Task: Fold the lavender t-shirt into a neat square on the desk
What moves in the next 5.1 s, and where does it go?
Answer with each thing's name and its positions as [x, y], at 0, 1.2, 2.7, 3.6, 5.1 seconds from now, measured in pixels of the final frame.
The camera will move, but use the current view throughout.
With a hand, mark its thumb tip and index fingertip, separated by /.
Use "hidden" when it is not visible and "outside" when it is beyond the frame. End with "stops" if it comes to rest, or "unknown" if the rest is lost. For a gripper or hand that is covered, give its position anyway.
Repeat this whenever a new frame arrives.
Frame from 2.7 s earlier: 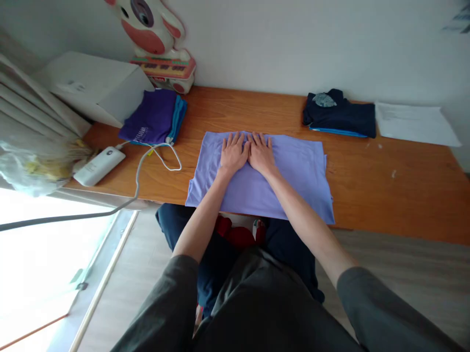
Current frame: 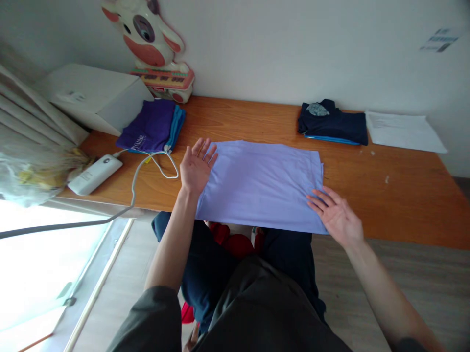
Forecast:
lavender t-shirt: [261, 186] [270, 193] [267, 176] [267, 176] [265, 191]
left hand: [189, 147]/[206, 144] [199, 191]/[198, 189] [258, 170]/[258, 154] [252, 174]/[247, 156] [237, 188]/[227, 167]
right hand: [342, 200]/[322, 190] [355, 194]/[353, 191] [262, 176]/[262, 159] [279, 177]/[282, 159] [299, 193]/[302, 173]

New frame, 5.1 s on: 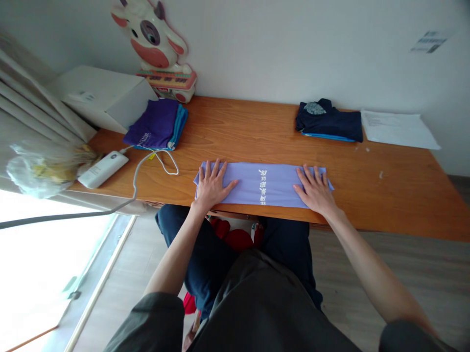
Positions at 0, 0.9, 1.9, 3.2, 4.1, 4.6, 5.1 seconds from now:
lavender t-shirt: [264, 185] [261, 188] [261, 190] [259, 191] hidden hidden [283, 189]
left hand: [237, 181]/[227, 162] [232, 184]/[223, 165] [219, 182]/[212, 168] [206, 200]/[205, 194] [329, 224]/[305, 183] [308, 249]/[302, 253] [296, 229]/[287, 239]
right hand: [296, 187]/[299, 168] [292, 189]/[294, 168] [251, 189]/[249, 169] [250, 191]/[248, 171] unknown

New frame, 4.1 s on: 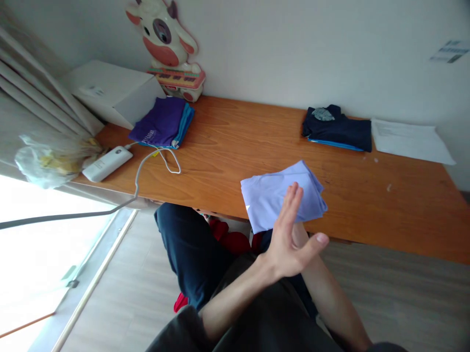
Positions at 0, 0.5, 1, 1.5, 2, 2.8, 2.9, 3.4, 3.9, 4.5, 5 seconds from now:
left hand: [330, 241]/[308, 194] [307, 262]/[300, 265] [295, 240]/[285, 248] [257, 224]/[263, 248] [240, 219]/[250, 242] [225, 214]/[235, 235] [228, 215]/[239, 237] [229, 217]/[241, 207] [230, 216]/[242, 200] [232, 227]/[239, 209] [259, 237]/[260, 215]

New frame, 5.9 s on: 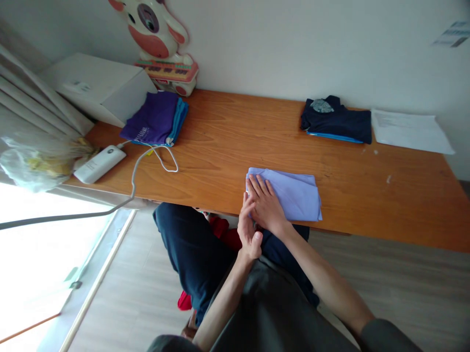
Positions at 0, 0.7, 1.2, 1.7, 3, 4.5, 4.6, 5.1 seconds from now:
lavender t-shirt: [283, 195] [283, 195] [283, 195] [283, 195] [284, 196] [273, 221] [274, 224] [282, 236]
left hand: [259, 235]/[254, 206] [253, 237]/[249, 208] [268, 234]/[262, 210] [233, 230]/[241, 235] [250, 215]/[256, 230] [254, 230]/[255, 233] [253, 232]/[255, 235] [253, 232]/[253, 223]
right hand: [248, 201]/[246, 177] [252, 197]/[248, 179] [252, 198]/[248, 179] [252, 198]/[248, 179] [264, 198]/[259, 181] [312, 234]/[311, 235] [311, 235]/[311, 236] [311, 239]/[311, 225]

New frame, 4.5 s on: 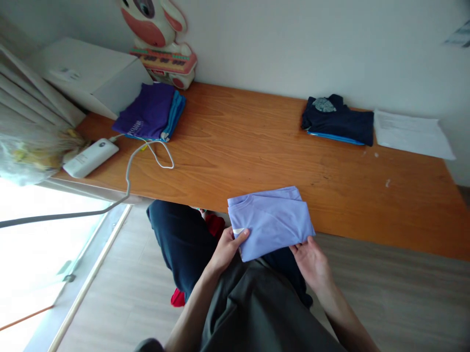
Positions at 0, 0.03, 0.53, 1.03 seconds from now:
lavender t-shirt: [270, 222] [271, 225] [278, 238] [303, 199]
left hand: [250, 230]/[251, 233] [249, 233]/[250, 235] [249, 233]/[249, 223] [272, 196]/[277, 184]
right hand: [309, 236]/[307, 237] [308, 238]/[307, 238] [308, 242]/[308, 227] [330, 205]/[341, 177]

